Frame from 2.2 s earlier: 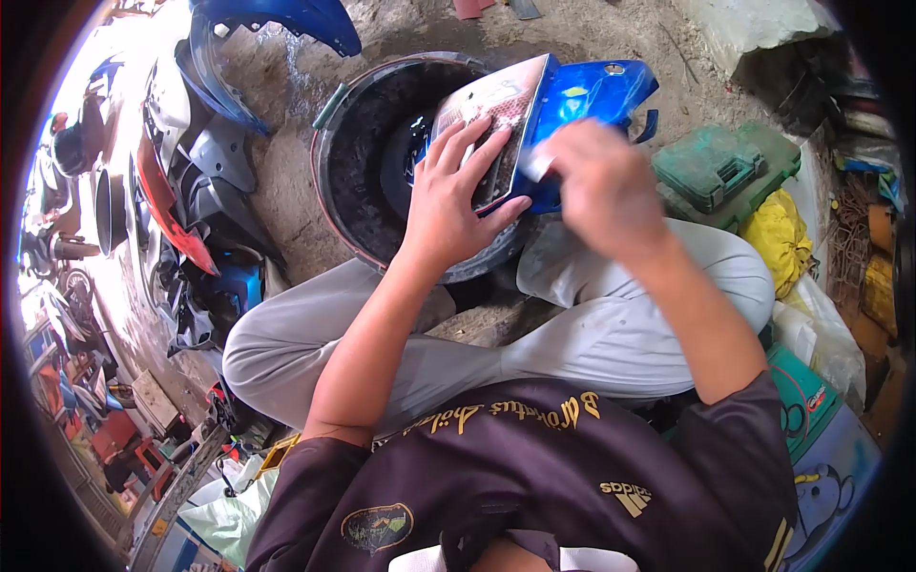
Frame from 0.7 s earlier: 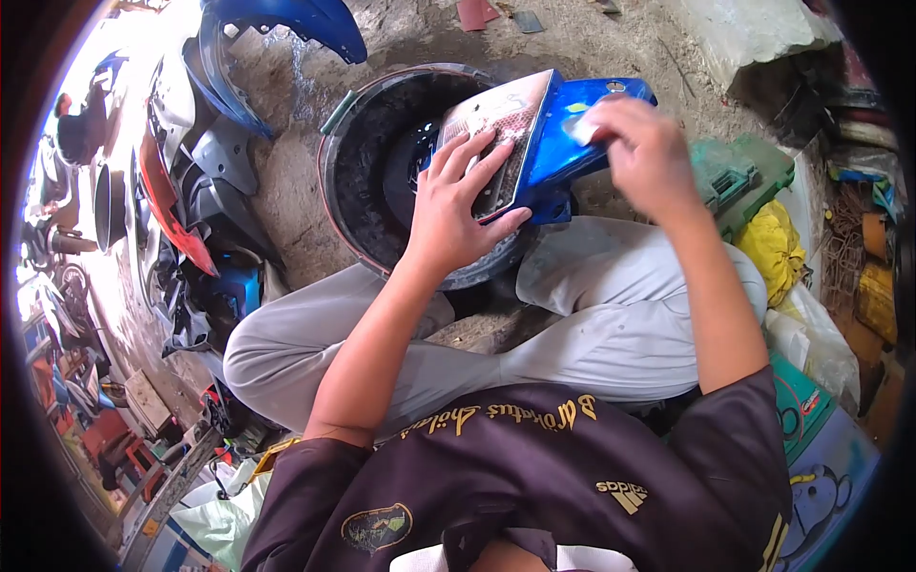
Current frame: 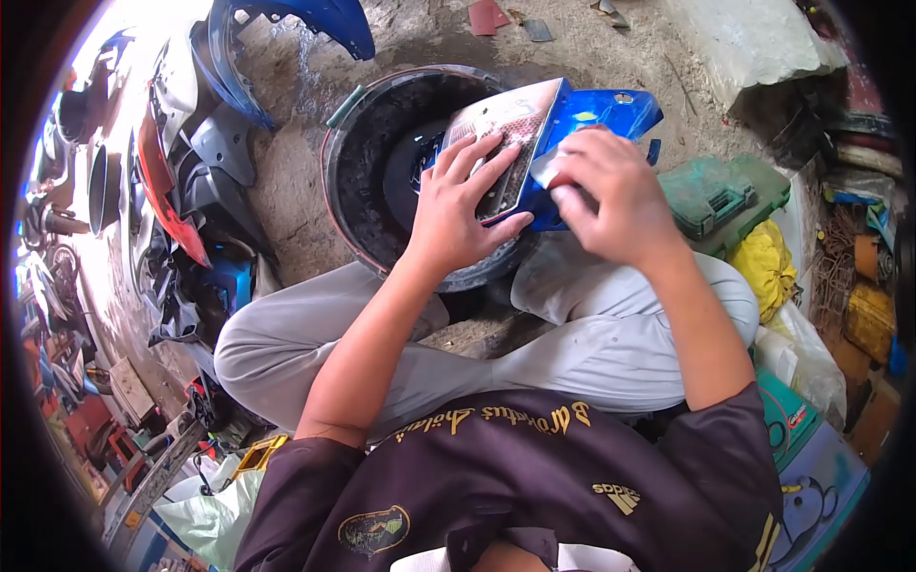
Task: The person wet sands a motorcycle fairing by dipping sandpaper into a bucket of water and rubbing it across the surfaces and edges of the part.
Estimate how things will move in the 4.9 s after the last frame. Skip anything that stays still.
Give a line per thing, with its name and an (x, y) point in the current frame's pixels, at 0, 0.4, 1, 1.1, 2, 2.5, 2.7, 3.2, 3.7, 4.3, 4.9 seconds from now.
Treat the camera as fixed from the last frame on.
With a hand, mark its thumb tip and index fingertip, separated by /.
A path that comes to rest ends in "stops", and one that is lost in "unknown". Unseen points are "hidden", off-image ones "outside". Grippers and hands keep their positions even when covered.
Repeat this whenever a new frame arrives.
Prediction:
small piece of red sandpaper: (550, 169) (573, 150) (589, 141) (559, 152) (559, 155) (595, 142) (560, 154) (553, 169) (596, 144) (614, 131) (596, 138)
right hand: (571, 177)/(578, 166) (563, 195)/(589, 146) (568, 188)/(589, 152) (545, 201)/(566, 155) (553, 206)/(568, 164) (588, 172)/(590, 151) (577, 169)/(581, 149) (571, 178)/(565, 170) (596, 158)/(588, 157) (605, 146)/(601, 145) (595, 156)/(586, 146)

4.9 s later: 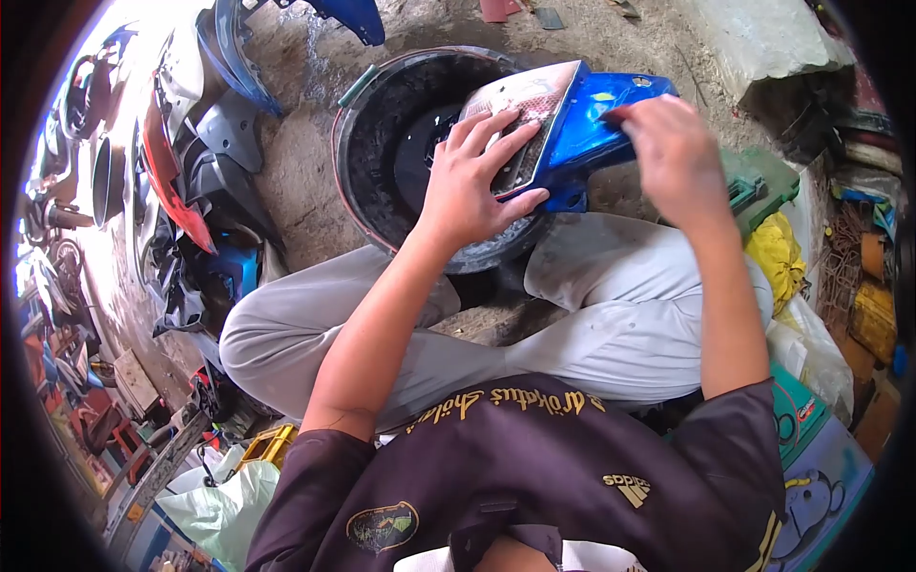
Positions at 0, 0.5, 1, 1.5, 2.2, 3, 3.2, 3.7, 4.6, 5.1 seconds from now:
small piece of red sandpaper: (617, 117) (621, 114) (561, 161) (601, 126) (580, 135) (558, 157) (597, 124) (621, 101) (623, 94) (558, 138)
right hand: (616, 135)/(606, 125) (635, 125)/(624, 118) (600, 153)/(586, 144) (612, 141)/(601, 133) (611, 137)/(596, 132) (598, 149)/(584, 144) (609, 136)/(596, 133) (622, 123)/(613, 124) (623, 103)/(622, 112) (589, 133)/(584, 138)

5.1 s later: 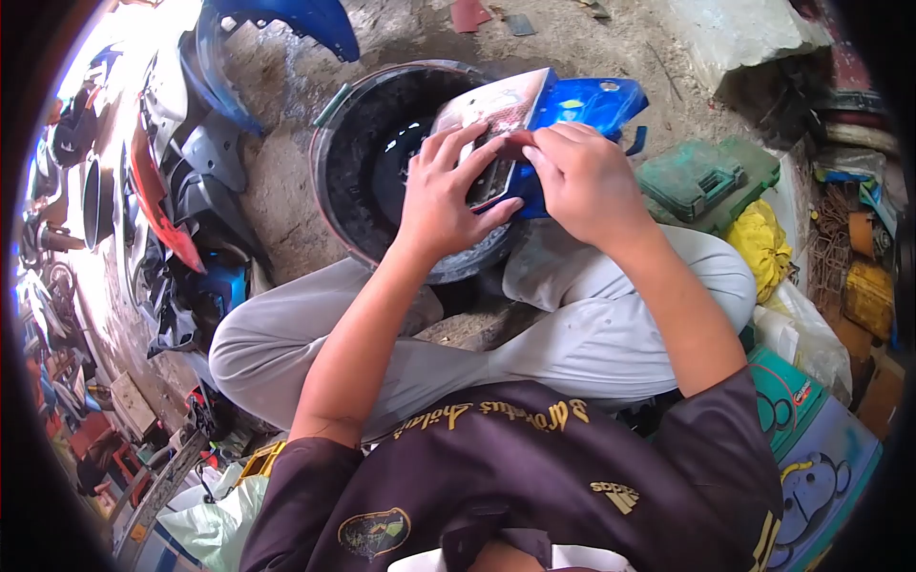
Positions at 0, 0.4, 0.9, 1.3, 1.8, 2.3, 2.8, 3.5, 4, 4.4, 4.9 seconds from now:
blue motorcycle fairing with clear lens: (532, 137) (532, 134) (530, 132) (530, 132) (529, 134) (529, 133) (530, 135) (527, 136) (532, 136) (532, 135) (463, 182)
small piece of red sandpaper: (521, 142) (548, 106) (532, 134) (549, 120) (550, 121) (567, 96) (509, 165) (548, 112) (634, 74) (661, 69) (573, 150)
left hand: (512, 202)/(504, 139) (513, 201)/(505, 136) (513, 200)/(504, 134) (509, 198)/(501, 133) (512, 200)/(506, 135) (505, 199)/(496, 133) (508, 202)/(498, 136) (496, 206)/(491, 135) (488, 208)/(482, 137) (479, 207)/(471, 136) (388, 206)/(398, 148)
right hand: (550, 134)/(547, 140) (572, 112)/(571, 122) (552, 134)/(550, 131) (576, 122)/(572, 121) (564, 129)/(556, 126) (578, 110)/(575, 112) (540, 147)/(535, 142) (550, 134)/(550, 130) (642, 79)/(634, 74) (670, 62)/(658, 51) (581, 140)/(569, 135)

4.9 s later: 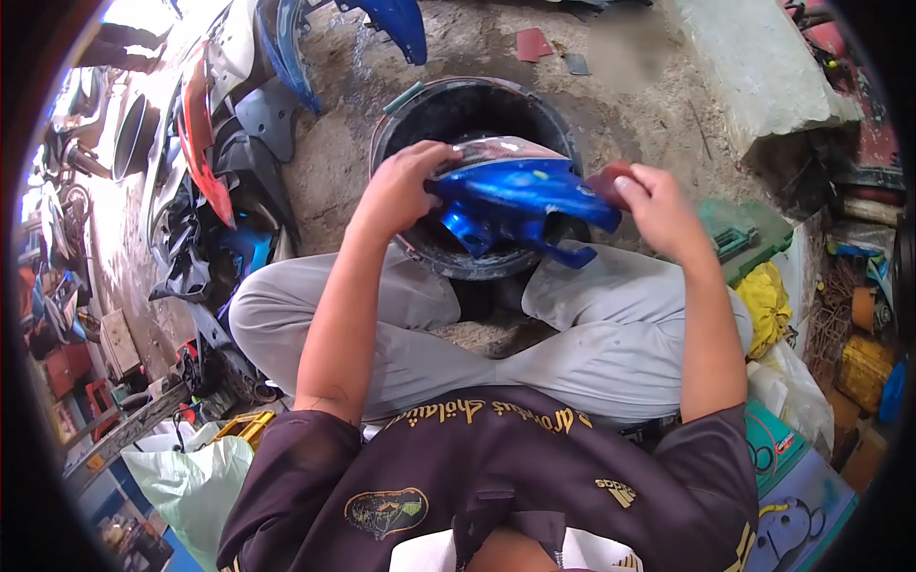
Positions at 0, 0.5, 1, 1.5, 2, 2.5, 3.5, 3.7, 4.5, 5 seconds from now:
small piece of red sandpaper: (611, 183) (552, 168) (493, 172) (545, 162) (484, 177) (550, 161) (543, 159) (481, 183) (523, 164) (517, 168)
left hand: (439, 201)/(460, 150) (499, 216)/(466, 171) stops
right hand: (620, 175)/(610, 169) (549, 180)/(540, 175) (515, 173)/(507, 164) (538, 168)/(530, 161) (502, 179)/(490, 173) (544, 167)/(532, 161) (549, 161)/(539, 157) (510, 181)/(499, 172) (534, 169)/(527, 164) (526, 173)/(519, 167)

